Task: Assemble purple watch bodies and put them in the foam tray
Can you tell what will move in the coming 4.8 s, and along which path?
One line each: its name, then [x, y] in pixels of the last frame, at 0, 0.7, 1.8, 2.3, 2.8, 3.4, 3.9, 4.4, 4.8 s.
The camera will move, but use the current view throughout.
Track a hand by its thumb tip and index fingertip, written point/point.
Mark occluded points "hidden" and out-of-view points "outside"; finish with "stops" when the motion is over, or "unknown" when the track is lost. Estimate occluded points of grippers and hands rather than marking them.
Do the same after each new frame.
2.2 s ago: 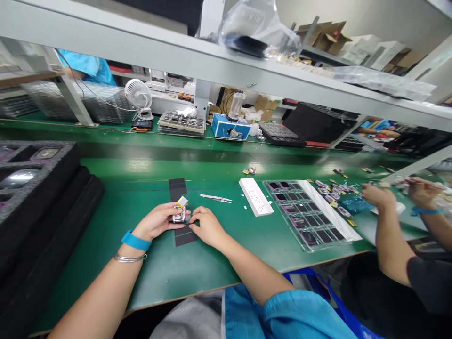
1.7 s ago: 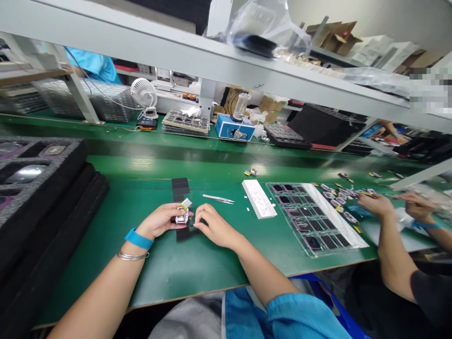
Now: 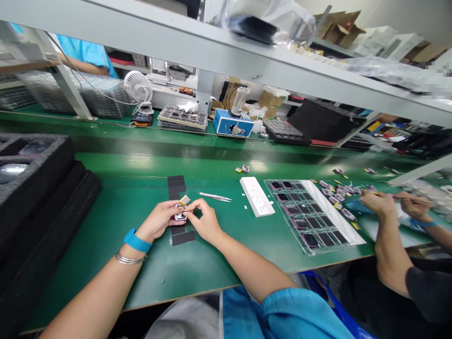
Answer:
purple watch body with battery: [180, 214] [181, 216] [184, 216] [183, 208] [185, 209] [80, 261] outside hidden hidden
purple watch body with battery: [244, 169] [244, 169] [244, 169] [244, 169] [244, 169] [244, 169] [221, 168] [218, 166] [216, 168]
left hand: [188, 209]/[189, 206] [188, 210]/[190, 206] [189, 214]/[191, 207] [188, 209]/[189, 198] [190, 209]/[192, 200] [100, 271]/[73, 231] outside outside unknown
right hand: [186, 212]/[189, 211] [185, 215]/[190, 207] [188, 208]/[185, 210] [186, 214]/[186, 199] [184, 215]/[185, 198] [208, 181]/[209, 175] [220, 168]/[227, 167] [219, 164]/[225, 162] [219, 166]/[220, 165]

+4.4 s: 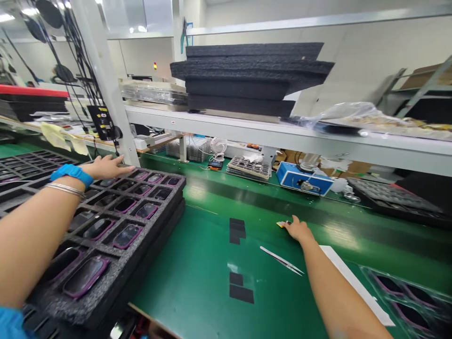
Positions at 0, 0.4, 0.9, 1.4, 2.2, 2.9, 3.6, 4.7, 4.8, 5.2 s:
purple watch body with battery: [287, 224] [287, 225] [265, 263] [241, 264] [274, 272] [281, 272] [279, 271] [287, 275] [284, 275] [278, 270]
right hand: [284, 220]/[292, 219] [285, 222]/[286, 221] [263, 257]/[266, 243] [250, 264]/[249, 263] [250, 270]/[249, 270] [249, 269]/[248, 269] [250, 269]/[248, 268] [254, 264]/[253, 265] [253, 268]/[251, 268] [254, 268]/[251, 270]

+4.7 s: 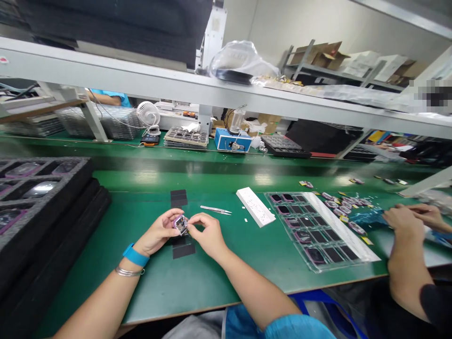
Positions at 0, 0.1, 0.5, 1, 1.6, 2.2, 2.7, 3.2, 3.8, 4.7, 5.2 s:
purple watch body with battery: [182, 224] [182, 225] [182, 224] [177, 218] [187, 232] [171, 228] [172, 230] [173, 230] [179, 232] [179, 231] [182, 230]
left hand: [180, 232]/[182, 213] [181, 233]/[183, 214] [183, 234]/[184, 215] [177, 224]/[179, 210] [186, 234]/[191, 221] [178, 222]/[180, 220] [178, 225]/[180, 222] [179, 225]/[181, 221] [187, 226]/[187, 225] [187, 227]/[187, 225] [186, 227]/[189, 222]
right hand: [188, 224]/[187, 225] [188, 227]/[186, 228] [189, 226]/[187, 229] [184, 235]/[186, 227] [192, 223]/[190, 216] [184, 237]/[183, 237] [183, 238]/[183, 239] [187, 232]/[187, 235] [184, 231]/[188, 226] [184, 232]/[187, 230] [188, 221]/[189, 220]

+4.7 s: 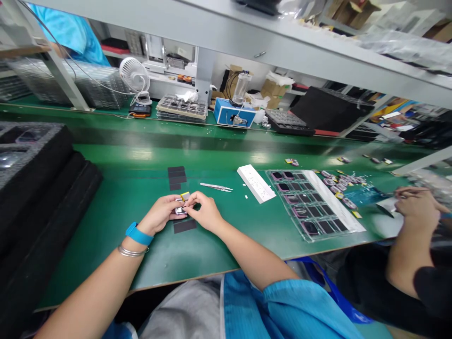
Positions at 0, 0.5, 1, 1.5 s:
left hand: [188, 203]/[188, 202] [187, 204]/[190, 199] [186, 204]/[189, 197] [189, 202]/[192, 192]
right hand: [185, 208]/[188, 206] [188, 198]/[189, 197] [186, 203]/[181, 204] [185, 209]/[186, 190]

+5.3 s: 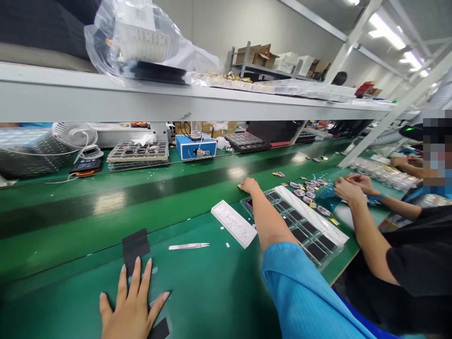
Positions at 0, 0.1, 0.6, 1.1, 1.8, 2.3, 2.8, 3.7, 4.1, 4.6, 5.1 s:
purple watch body with battery: hidden [240, 186] [154, 289] [137, 330] outside outside outside outside outside outside outside
left hand: [161, 291]/[150, 263] [161, 290]/[151, 262] [144, 280]/[143, 254] [142, 293]/[151, 269] [137, 313]/[140, 274] [140, 320]/[137, 283] [135, 307]/[137, 272] [138, 322]/[138, 282] [147, 315]/[143, 278] [123, 317]/[129, 275] [133, 326]/[148, 283]

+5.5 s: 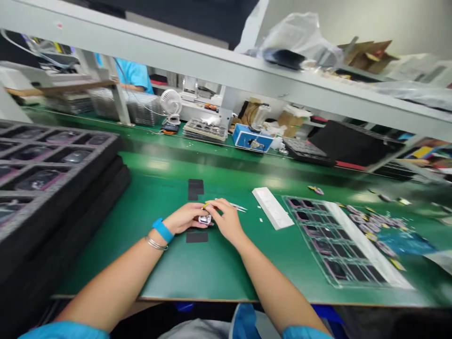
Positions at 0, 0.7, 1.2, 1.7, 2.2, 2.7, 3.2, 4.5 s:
purple watch body with battery: [205, 218] [184, 208] [185, 214] [187, 212] [200, 215] [199, 215] [202, 215] [204, 207]
small black adhesive pad: hidden [191, 227] [192, 224] [201, 214] hidden hidden hidden hidden
left hand: [210, 214]/[212, 211] [193, 204]/[195, 203] [193, 212]/[195, 212] [197, 210]/[198, 209] [211, 209]/[209, 209] [210, 210]/[208, 212] [209, 210]/[210, 206] [210, 209]/[212, 200]
right hand: [208, 207]/[203, 204] [195, 226]/[193, 225] [193, 224]/[193, 225] [204, 214]/[206, 216] [204, 214]/[210, 209] [204, 217]/[210, 212] [206, 210]/[212, 200] [205, 211]/[205, 193]

